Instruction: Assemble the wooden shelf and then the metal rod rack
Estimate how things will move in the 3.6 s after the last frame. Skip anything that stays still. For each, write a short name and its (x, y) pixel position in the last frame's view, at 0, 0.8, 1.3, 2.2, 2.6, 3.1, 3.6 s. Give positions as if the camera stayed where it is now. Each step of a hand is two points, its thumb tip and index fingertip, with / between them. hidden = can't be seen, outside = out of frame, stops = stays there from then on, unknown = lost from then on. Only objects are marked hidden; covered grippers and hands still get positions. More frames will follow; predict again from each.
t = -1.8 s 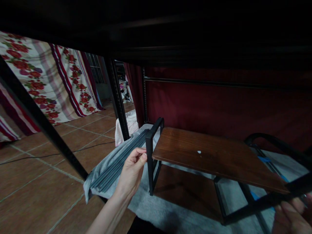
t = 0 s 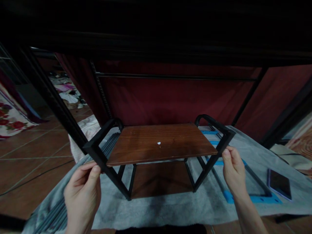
left hand: (99, 165)/(97, 163) (92, 169)/(95, 162) (101, 174)/(102, 169) (106, 212)/(108, 198) stops
right hand: (225, 152)/(219, 152) (229, 156)/(227, 146) (232, 159)/(229, 148) (207, 186)/(205, 184) (204, 199)/(201, 196) (203, 206)/(199, 198) (202, 208)/(200, 198)

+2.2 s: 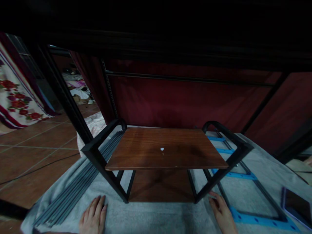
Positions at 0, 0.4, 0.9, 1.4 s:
right hand: (210, 199)/(209, 195) (206, 213)/(203, 208) (204, 220)/(201, 210) (203, 221)/(201, 210)

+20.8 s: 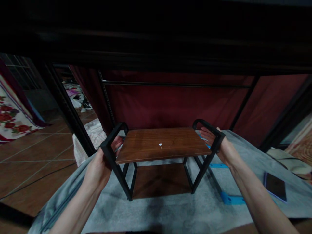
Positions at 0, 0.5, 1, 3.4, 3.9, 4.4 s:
left hand: (106, 141)/(117, 138) (105, 145)/(119, 142) (113, 158)/(122, 156) (128, 180)/(127, 174) (128, 180)/(127, 172) (129, 185)/(126, 178)
right hand: (217, 127)/(204, 129) (214, 132)/(206, 133) (209, 137)/(204, 135) (188, 156)/(187, 157) unknown

